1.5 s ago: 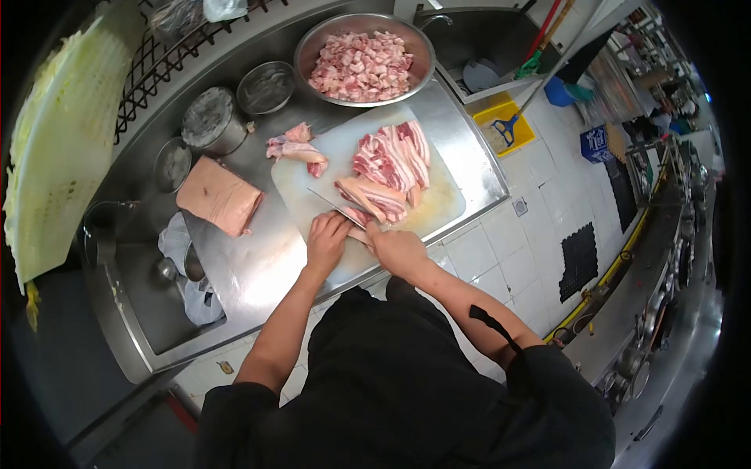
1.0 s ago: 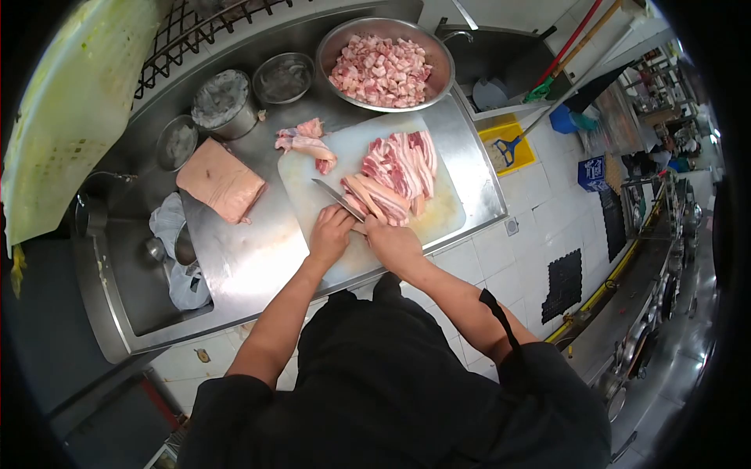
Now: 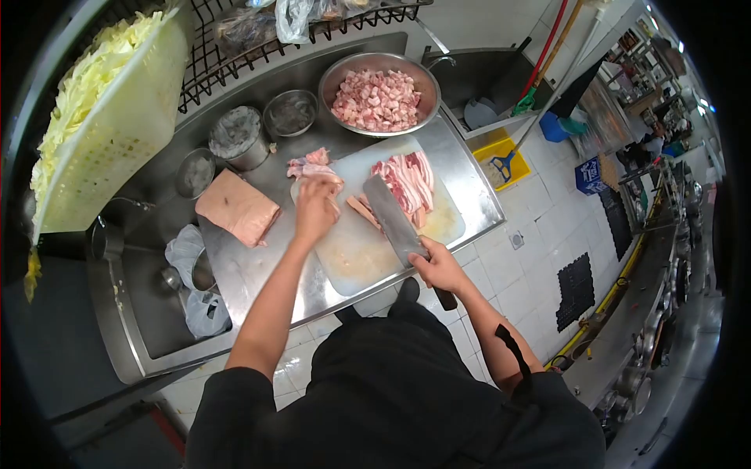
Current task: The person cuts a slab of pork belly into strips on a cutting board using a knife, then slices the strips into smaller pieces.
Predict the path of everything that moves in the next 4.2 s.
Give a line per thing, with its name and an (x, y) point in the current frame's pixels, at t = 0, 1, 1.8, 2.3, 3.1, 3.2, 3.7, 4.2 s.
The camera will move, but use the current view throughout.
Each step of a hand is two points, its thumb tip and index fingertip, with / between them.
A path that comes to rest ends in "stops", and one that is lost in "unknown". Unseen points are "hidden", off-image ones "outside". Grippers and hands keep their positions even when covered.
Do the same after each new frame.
steel cleaver with dark handle: (397, 225) (396, 239) (378, 250) (346, 241) (348, 259) (331, 252) (357, 229) (352, 226)
small pork belly chunk: hidden (325, 244) (352, 242) (350, 248) (350, 257) (344, 253) (349, 254) (343, 244)
left hand: (325, 197)/(330, 185) (331, 254)/(331, 247) (354, 249)/(350, 242) (351, 255)/(349, 247) (352, 267)/(349, 259) (355, 268)/(353, 260) (335, 253)/(332, 246) (315, 223)/(336, 220)
right hand: (410, 256)/(412, 246) (416, 249)/(409, 249) (415, 265)/(410, 257) (386, 254)/(381, 247) (381, 269)/(371, 258) (365, 265)/(354, 252) (376, 235)/(375, 238) (372, 230)/(368, 237)

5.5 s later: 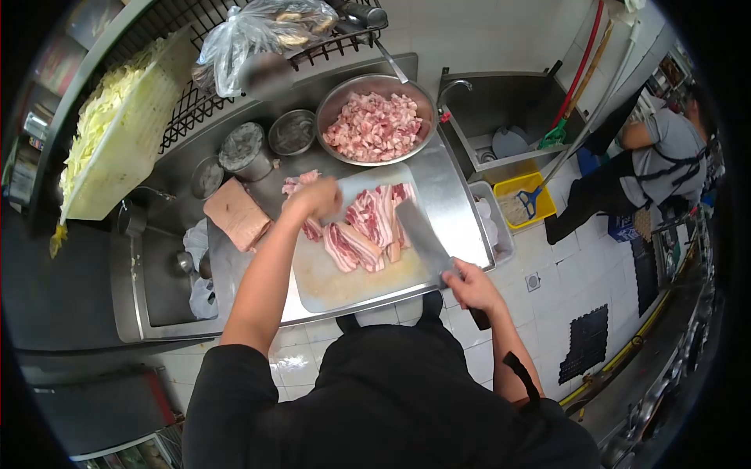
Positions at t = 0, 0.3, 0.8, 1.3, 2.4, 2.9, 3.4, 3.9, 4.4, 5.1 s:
steel cleaver with dark handle: (425, 243) (382, 270) (356, 267) (336, 274) (310, 275) (300, 273) (325, 268) (313, 263) (297, 264) (388, 246)
streaky pork belly strip: (340, 249) (340, 254) (320, 284) (321, 276) (316, 290) (312, 298) (323, 283) (313, 282) (314, 283) (347, 273)
left hand: (330, 207)/(335, 201) (331, 254)/(332, 232) (320, 295)/(308, 283) (333, 287)/(331, 273) (323, 298)/(321, 284) (320, 302)/(316, 288) (327, 286)/(326, 275) (321, 290)/(318, 279) (320, 291)/(318, 282) (367, 286)/(362, 269)
right hand: (444, 272)/(442, 269) (403, 291)/(406, 291) (383, 292)/(386, 283) (363, 302)/(365, 295) (335, 292)/(334, 285) (327, 293)/(324, 282) (358, 292)/(357, 280) (344, 284)/(341, 272) (326, 280)/(325, 269) (399, 274)/(405, 266)

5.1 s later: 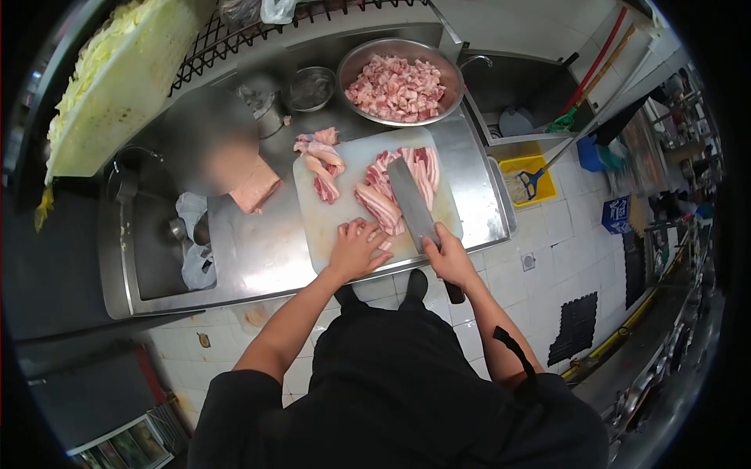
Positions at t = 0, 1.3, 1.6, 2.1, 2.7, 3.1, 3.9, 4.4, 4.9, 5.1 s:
steel cleaver with dark handle: (414, 209) (369, 257) (406, 210) (427, 226) (367, 229) (347, 212) (338, 221) (330, 222) (336, 215) (337, 225)
streaky pork belly strip: (370, 236) (342, 222) (388, 72) hidden hidden hidden hidden hidden hidden hidden
streaky pork belly strip: (379, 210) (379, 210) (379, 210) (359, 225) (355, 237) (355, 240) (350, 249) (345, 254) (346, 248) (341, 250)
left hand: (387, 250)/(383, 233) (356, 218)/(349, 212) (412, 76)/(406, 75) (357, 232)/(359, 216) (357, 246)/(357, 227) (357, 245)/(357, 227) (353, 254)/(348, 238) (348, 261)/(342, 244) (351, 248)/(345, 238) (342, 249)/(334, 235)
right hand: (425, 238)/(429, 231) (377, 272)/(378, 261) (420, 243)/(415, 232) (435, 258)/(436, 254) (394, 267)/(398, 257) (374, 242)/(374, 234) (372, 250)/(369, 233) (366, 250)/(363, 236) (364, 234)/(361, 218) (371, 246)/(365, 229)

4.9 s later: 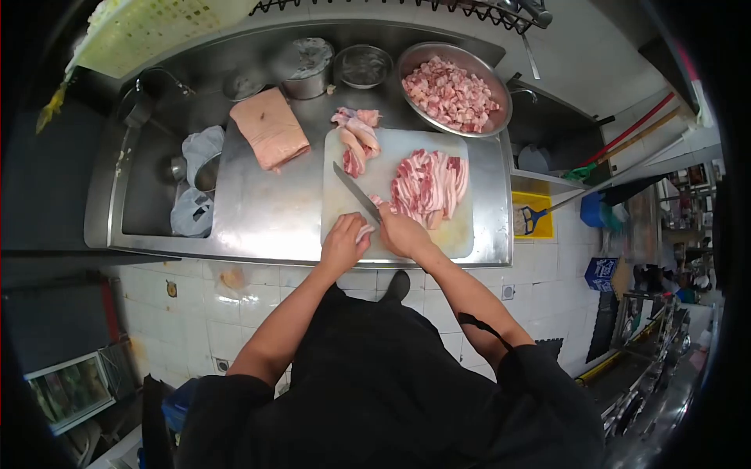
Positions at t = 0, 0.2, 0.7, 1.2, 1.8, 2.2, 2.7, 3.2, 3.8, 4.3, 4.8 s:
steel cleaver with dark handle: (360, 197) (361, 208) (350, 200) (332, 196) (338, 212) (359, 224) (424, 208) (396, 235) (444, 222) (478, 224) (404, 220)
streaky pork belly strip: (363, 232) (356, 233) (351, 233) (346, 236) (342, 230) (341, 226) (371, 203) (361, 212) (495, 83) hidden hidden
streaky pork belly strip: hidden hidden hidden hidden hidden hidden hidden (412, 194) (412, 194) (405, 181) (360, 219)
left hand: (367, 234)/(364, 222) (359, 232)/(356, 216) (356, 238)/(354, 222) (351, 238)/(351, 223) (347, 237)/(347, 224) (340, 227)/(340, 217) (398, 217)/(390, 190) (377, 223)/(375, 211) (488, 87)/(485, 78) (385, 182)/(396, 165) (364, 227)/(354, 207)
right hand: (384, 223)/(384, 207) (390, 237)/(388, 219) (378, 226)/(375, 206) (356, 218)/(353, 201) (364, 243)/(365, 232) (383, 248)/(385, 236) (429, 237)/(431, 229) (400, 256)/(399, 250) (451, 253)/(446, 244) (476, 249)/(473, 242) (419, 244)/(420, 235)

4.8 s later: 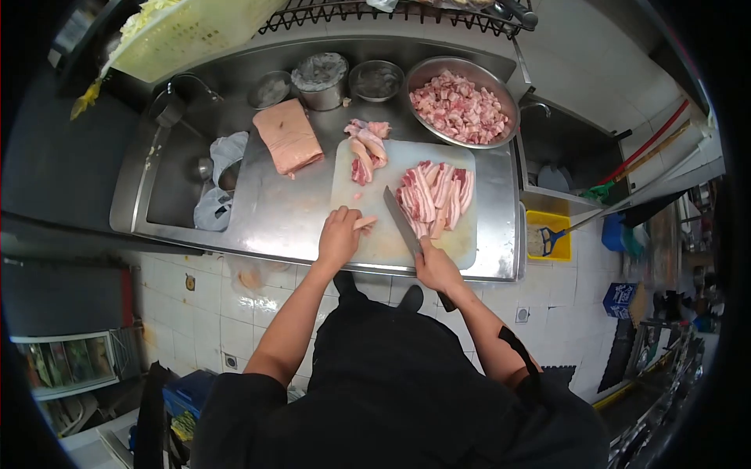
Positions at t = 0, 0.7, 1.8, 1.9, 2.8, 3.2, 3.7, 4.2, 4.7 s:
steel cleaver with dark handle: (405, 227) (368, 210) (350, 201) (354, 206) (365, 210) (352, 209) (360, 206) (364, 214) (370, 220)
streaky pork belly strip: (360, 223) (364, 229) (352, 236) (348, 236) (358, 225) (348, 214) (349, 213) (350, 213) (356, 211)
left hand: (366, 232)/(358, 213) (369, 238)/(372, 221) (354, 241)/(357, 226) (348, 243)/(351, 228) (361, 233)/(364, 222) (351, 231)/(353, 224) (348, 222)/(347, 212) (346, 224)/(346, 217) (356, 217)/(356, 211)
right hand: (418, 252)/(421, 244) (387, 245)/(390, 239) (367, 228)/(370, 212) (371, 232)/(375, 219) (386, 241)/(390, 228) (372, 238)/(371, 225) (379, 240)/(385, 228) (383, 247)/(388, 236) (389, 253)/(394, 240)

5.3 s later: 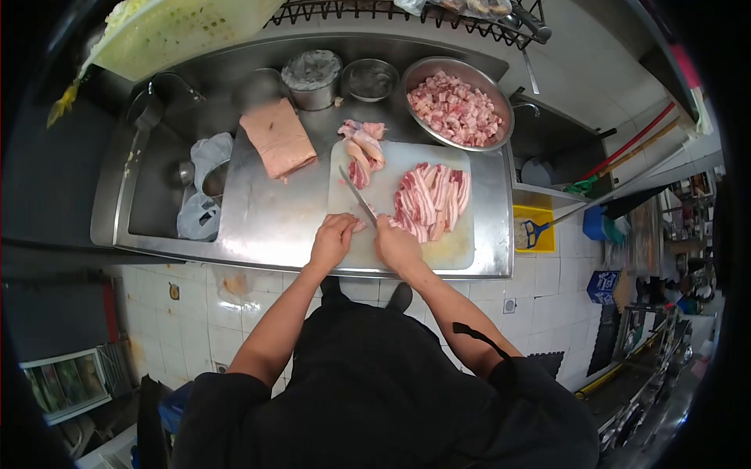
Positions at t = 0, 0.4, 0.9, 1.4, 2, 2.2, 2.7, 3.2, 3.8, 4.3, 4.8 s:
steel cleaver with dark handle: (361, 200) (360, 225) (408, 213) (408, 238) (463, 208) (482, 234) (422, 212) (396, 246) (363, 214) (350, 206) (368, 231)
streaky pork belly strip: (357, 224) (355, 224) (378, 222) (376, 224) (465, 92) hidden hidden hidden hidden hidden hidden
streaky pork belly strip: hidden hidden hidden (419, 208) (419, 208) (419, 208) (373, 225) (376, 238) (369, 240) (359, 247) (359, 244)
left hand: (353, 226)/(355, 221) (350, 235)/(353, 228) (366, 211)/(361, 199) (398, 231)/(388, 212) (484, 102)/(475, 94) (460, 166)/(467, 157) (363, 241)/(362, 232) (376, 244)/(378, 228) (369, 248)/(370, 232) (361, 250)/(361, 235) (361, 246)/(359, 232)
right hand: (381, 235)/(383, 224) (382, 262)/(382, 252) (417, 240)/(420, 228) (411, 261)/(415, 259) (460, 240)/(460, 226) (475, 261)/(475, 255) (429, 251)/(433, 242) (414, 281)/(419, 271) (385, 250)/(385, 235) (373, 233)/(374, 218) (393, 266)/(391, 242)

